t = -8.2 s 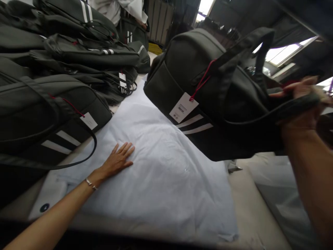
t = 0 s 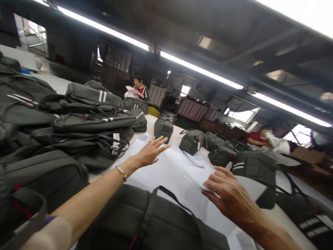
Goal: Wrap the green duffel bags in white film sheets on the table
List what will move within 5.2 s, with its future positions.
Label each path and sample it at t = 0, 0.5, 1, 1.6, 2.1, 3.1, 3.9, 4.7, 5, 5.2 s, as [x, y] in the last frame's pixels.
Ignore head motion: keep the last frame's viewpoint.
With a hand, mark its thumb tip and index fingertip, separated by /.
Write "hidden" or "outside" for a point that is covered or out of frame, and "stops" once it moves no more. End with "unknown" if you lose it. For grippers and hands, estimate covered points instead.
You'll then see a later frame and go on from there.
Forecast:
white film sheet: [172, 177] [162, 208] [157, 239] [159, 249] outside outside hidden outside outside outside
left hand: [156, 157]/[169, 146] [130, 191]/[126, 200] [102, 220]/[104, 226] [91, 245]/outside outside/[174, 235] outside/[175, 229] outside/[172, 240] unknown
right hand: [204, 191]/[208, 195] outside outside outside/[193, 228] outside unknown

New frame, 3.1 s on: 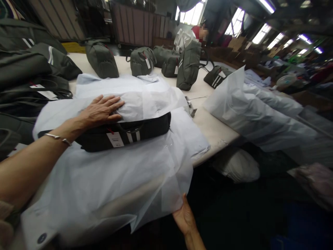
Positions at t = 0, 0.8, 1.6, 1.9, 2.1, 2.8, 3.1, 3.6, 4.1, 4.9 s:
white film sheet: [122, 153] [124, 140] [124, 134] [116, 132] [114, 129] [107, 119] [115, 120] [110, 118] [121, 112] [135, 103]
left hand: [120, 115]/[124, 102] [119, 119]/[122, 104] [58, 174]/[24, 139] [76, 173]/[40, 165] [66, 169]/[30, 164] [27, 111]/[31, 115] [16, 92]/[26, 90] [133, 111]/[132, 98] [131, 113]/[129, 96] [143, 84]/[143, 89]
right hand: [184, 193]/[178, 190] [169, 99]/[168, 99] [151, 94]/[151, 91] [151, 96]/[150, 92] [151, 98]/[152, 93] [150, 96]/[150, 93] [149, 93]/[149, 90] [187, 73]/[188, 77] [163, 94]/[162, 91] [174, 101]/[171, 104]

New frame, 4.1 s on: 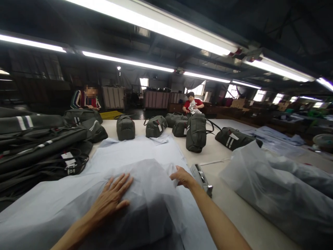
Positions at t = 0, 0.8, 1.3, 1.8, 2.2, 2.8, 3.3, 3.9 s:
white film sheet: [117, 205] [132, 202] [126, 197] [126, 196] [126, 198] [130, 194] [131, 193] [127, 199]
left hand: [129, 202]/[132, 179] [144, 176]/[145, 181] [146, 169]/[142, 173] [148, 161]/[143, 166] [150, 167]/[148, 152] [151, 164]/[145, 168] [151, 167]/[146, 172] [152, 158]/[149, 163]
right hand: [168, 177]/[169, 169] [180, 189]/[176, 193] [189, 204]/[192, 213] unknown

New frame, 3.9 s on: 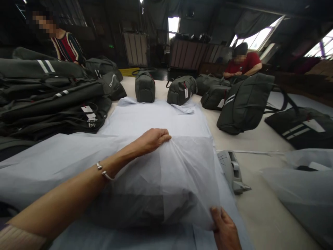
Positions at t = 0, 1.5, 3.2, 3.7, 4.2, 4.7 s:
white film sheet: [133, 177] [138, 164] [108, 171] [119, 160] [121, 159] [122, 157]
left hand: [171, 137]/[165, 143] [168, 179]/[173, 161] [172, 181]/[172, 162] unknown
right hand: [212, 208]/[208, 210] [250, 169]/[250, 171] [189, 158]/[194, 158] [169, 158]/[167, 153] [176, 134]/[165, 134] [181, 146]/[167, 147]

